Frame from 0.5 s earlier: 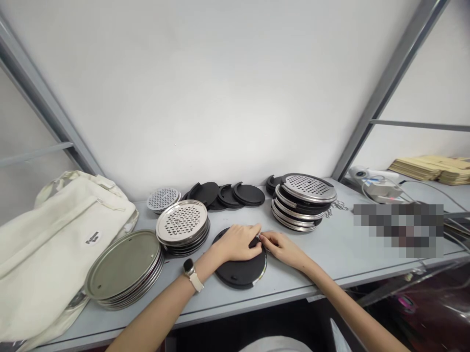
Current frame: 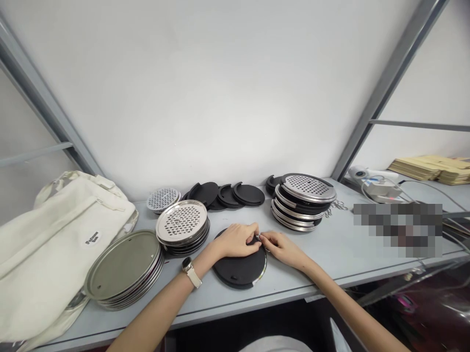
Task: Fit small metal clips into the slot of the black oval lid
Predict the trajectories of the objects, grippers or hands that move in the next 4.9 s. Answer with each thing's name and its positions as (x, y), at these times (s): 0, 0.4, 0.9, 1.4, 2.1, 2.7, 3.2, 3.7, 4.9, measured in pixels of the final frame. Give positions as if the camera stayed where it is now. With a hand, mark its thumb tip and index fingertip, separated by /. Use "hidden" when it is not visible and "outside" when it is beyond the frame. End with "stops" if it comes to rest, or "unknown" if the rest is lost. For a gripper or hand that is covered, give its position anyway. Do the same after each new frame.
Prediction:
left hand: (258, 245)/(256, 239) (259, 245)/(255, 240) (258, 245)/(256, 238) (259, 250)/(257, 237) (254, 246)/(250, 245) stops
right hand: (258, 236)/(267, 251) (258, 237)/(268, 251) (259, 236)/(261, 250) (259, 237)/(257, 248) (260, 236)/(266, 247) (260, 234)/(266, 246) (260, 235)/(264, 246) (260, 236)/(260, 246) (264, 237)/(268, 246)

